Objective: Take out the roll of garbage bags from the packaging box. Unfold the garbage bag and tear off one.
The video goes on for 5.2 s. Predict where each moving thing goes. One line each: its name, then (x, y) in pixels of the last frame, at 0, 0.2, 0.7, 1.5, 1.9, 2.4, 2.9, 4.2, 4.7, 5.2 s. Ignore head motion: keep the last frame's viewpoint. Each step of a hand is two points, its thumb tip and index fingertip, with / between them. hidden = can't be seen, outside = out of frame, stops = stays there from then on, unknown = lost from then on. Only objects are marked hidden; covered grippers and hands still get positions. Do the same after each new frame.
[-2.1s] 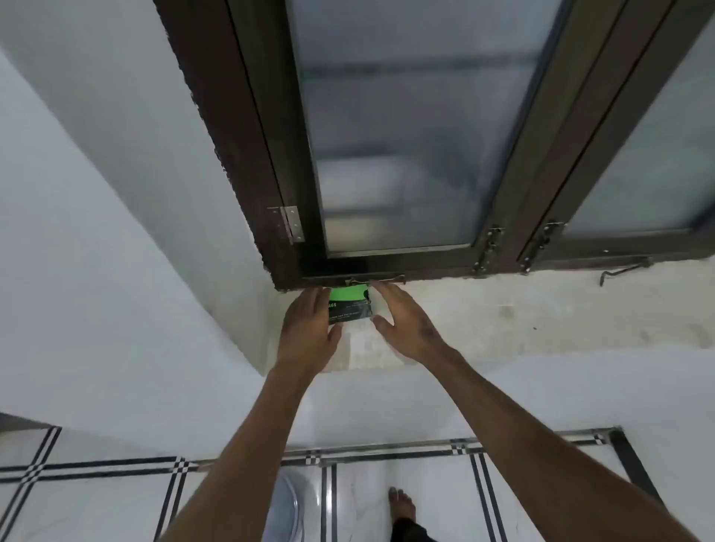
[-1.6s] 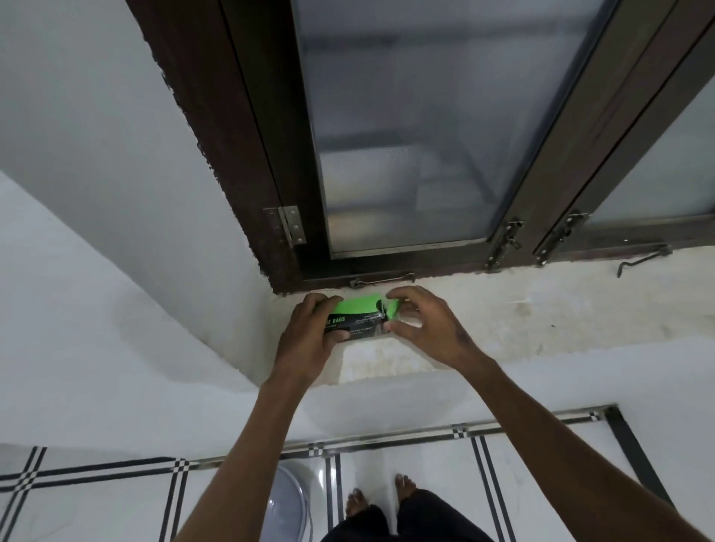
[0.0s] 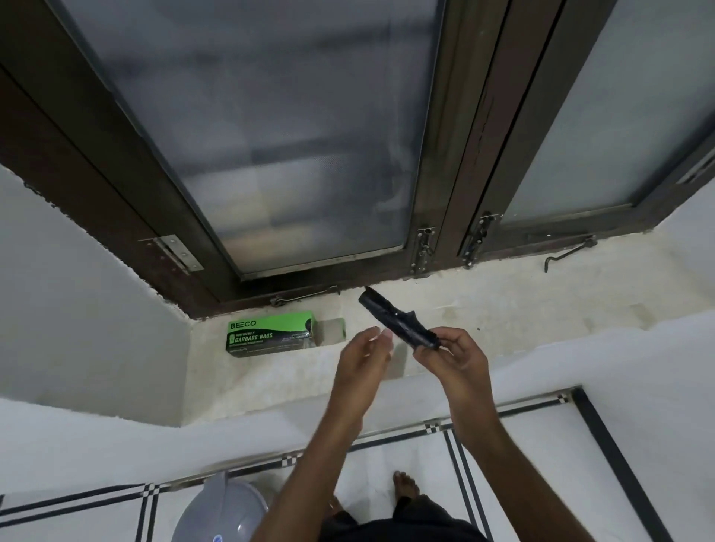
roll of black garbage bags: (399, 320) (398, 325) (440, 316) (426, 314) (410, 319) (437, 315) (428, 314) (424, 313) (428, 308) (432, 309)
single black garbage bag: hidden hidden hidden (479, 304) (513, 296) (548, 286) (538, 295) (550, 301) (562, 298) (561, 301)
left hand: (390, 336)/(392, 336) (407, 323)/(409, 327) (451, 317)/(444, 305) (450, 293)/(443, 294) (427, 302)/(429, 304) (452, 299)/(457, 295) (442, 292)/(447, 299) (442, 293)/(447, 299) (444, 290)/(451, 286) (447, 294)/(456, 285)
right hand: (419, 352)/(427, 336) (416, 358)/(421, 344) (459, 295)/(456, 299) (500, 276)/(491, 281) (593, 255)/(590, 261) (461, 275)/(454, 257) (511, 281)/(516, 276) (481, 292)/(476, 284) (448, 293)/(442, 291) (452, 295)/(458, 299)

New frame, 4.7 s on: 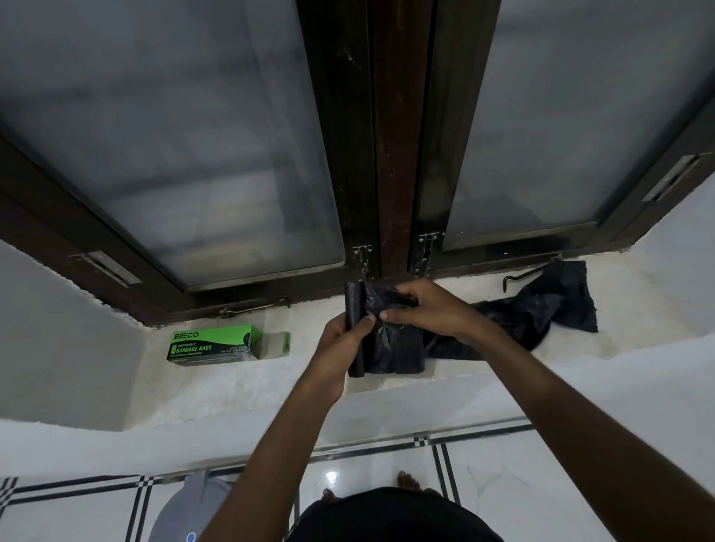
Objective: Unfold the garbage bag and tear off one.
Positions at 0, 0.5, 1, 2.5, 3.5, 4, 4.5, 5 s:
roll of black garbage bags: (355, 329) (358, 329) (358, 328) (344, 327) (314, 330) (299, 326) (280, 333) (276, 327)
left hand: (374, 311)/(380, 307) (375, 315)/(384, 306) (380, 301)/(384, 300) (362, 304)/(359, 298) (309, 314)/(317, 312) (288, 316)/(291, 305) (251, 346)/(242, 334) (234, 354)/(226, 319)
right hand: (380, 313)/(377, 310) (390, 315)/(399, 319) (387, 313)/(383, 312) (378, 310)/(380, 295) (392, 293)/(392, 272) (322, 335)/(321, 317) (316, 318)/(301, 321) (300, 319)/(300, 306)

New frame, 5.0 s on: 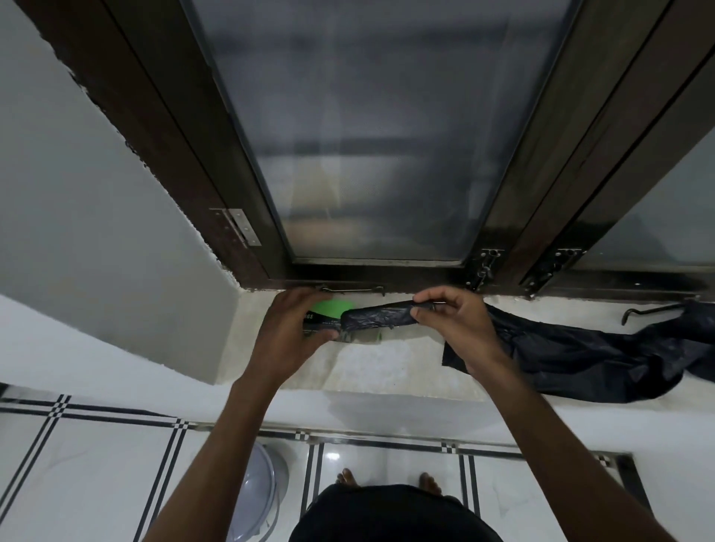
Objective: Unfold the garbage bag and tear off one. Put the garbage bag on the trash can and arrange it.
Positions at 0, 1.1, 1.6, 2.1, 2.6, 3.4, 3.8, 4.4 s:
green and black garbage bag box: (317, 316) (341, 314) (346, 319) (323, 318) (308, 322) stops
single black garbage bag: (587, 360) (587, 360) (587, 360) (587, 360) (572, 358) (553, 433) (397, 484) outside
left hand: (333, 334)/(330, 297) (344, 337)/(338, 297) (346, 343)/(342, 305) (317, 344)/(320, 303) (461, 380)/(469, 354) (580, 458)/(574, 444) outside outside
right hand: (412, 314)/(414, 300) (401, 304)/(402, 296) (373, 317)/(379, 320) (413, 325)/(405, 315) (610, 388)/(581, 349) (573, 422)/(583, 410) outside outside

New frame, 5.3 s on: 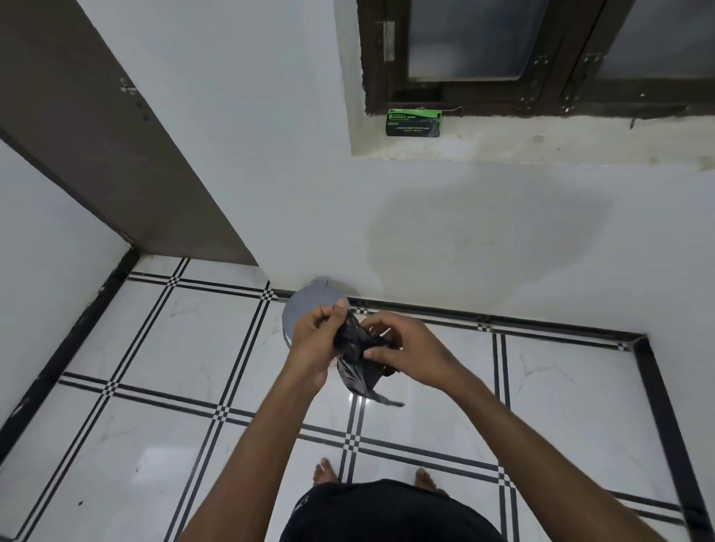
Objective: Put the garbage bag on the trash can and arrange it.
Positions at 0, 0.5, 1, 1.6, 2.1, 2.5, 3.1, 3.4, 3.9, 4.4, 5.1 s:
single black garbage bag: (360, 355) (258, 331) (230, 332) (227, 326) (216, 329) (240, 334) (260, 317) (252, 315) (264, 292) (290, 393) (277, 365)
left hand: (344, 302)/(349, 314) (234, 306)/(236, 323) (208, 316)/(219, 314) (213, 294)/(213, 280) (239, 292)/(244, 281) (198, 304)/(206, 297) (209, 326)/(210, 325) (180, 324)/(195, 311) (208, 308)/(212, 297) (209, 387)/(225, 390) (185, 381)/(200, 367)
right hand: (364, 353)/(359, 332) (337, 303)/(336, 317) (334, 310)/(318, 302) (363, 328)/(347, 329) (261, 319)/(258, 317) (299, 327)/(289, 312) (340, 293)/(320, 287) (368, 286)/(345, 277) (364, 279)/(357, 231) (390, 366)/(380, 374) (381, 355)/(377, 354)

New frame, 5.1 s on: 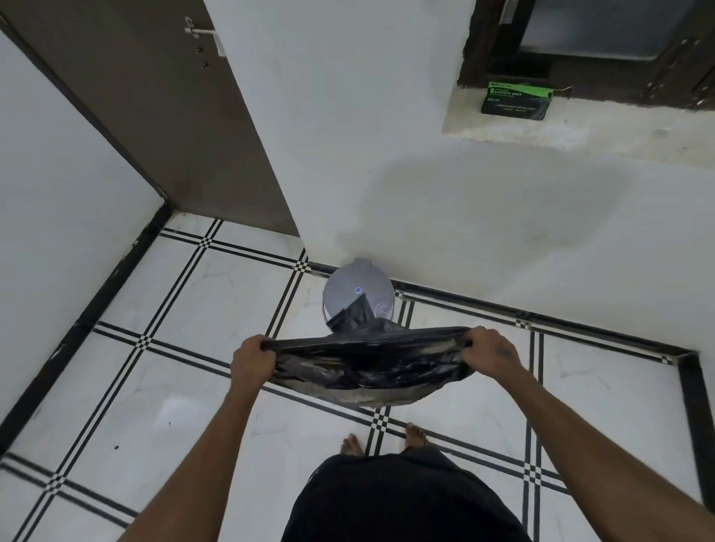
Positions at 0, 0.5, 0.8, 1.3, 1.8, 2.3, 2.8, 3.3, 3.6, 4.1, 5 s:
single black garbage bag: (369, 360) (359, 322) (329, 387) (323, 299) (303, 310) (305, 345) (306, 312) (316, 295) (316, 282) (347, 262) (357, 290)
left hand: (262, 362)/(274, 347) (243, 339)/(253, 326) (239, 366)/(241, 361) (227, 320)/(236, 309) (214, 284)/(221, 275) (210, 358)/(220, 356) (200, 305)/(214, 296) (244, 287)/(248, 289) (240, 262)/(242, 273) (278, 256)/(278, 273) (320, 289)/(323, 289)
right hand: (465, 356)/(459, 354) (453, 335)/(447, 319) (421, 363)/(407, 361) (408, 321)/(416, 311) (392, 297)/(386, 291) (397, 361)/(384, 351) (413, 322)/(412, 303) (390, 299)/(398, 279) (384, 288)/(393, 269) (400, 272)/(410, 257) (388, 293)/(389, 282)

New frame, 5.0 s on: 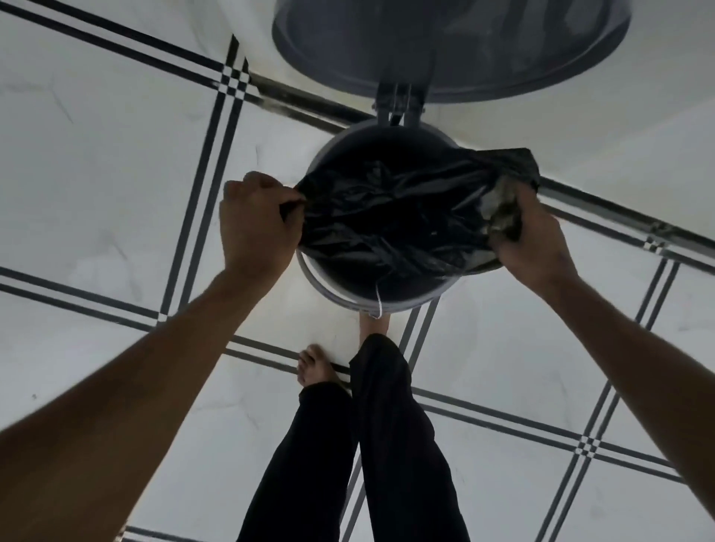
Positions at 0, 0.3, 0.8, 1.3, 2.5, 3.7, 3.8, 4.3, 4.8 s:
single black garbage bag: (404, 215) (406, 198) (408, 182) (388, 203) (388, 213) (393, 207) (390, 208) (409, 204) (397, 203)
left hand: (291, 204)/(302, 201) (270, 171)/(284, 171) (274, 155)/(286, 150) (282, 214)/(295, 203) (309, 271)/(286, 223) (282, 236)/(280, 243) (291, 223)/(279, 220) (302, 206)/(292, 226) (305, 204)/(297, 221)
right hand: (495, 230)/(497, 192) (496, 187)/(490, 158) (494, 172)/(477, 149) (486, 229)/(474, 224) (460, 282)/(462, 252) (519, 229)/(522, 212) (511, 217)/(508, 197) (361, 214)/(355, 194) (394, 204)/(384, 208)

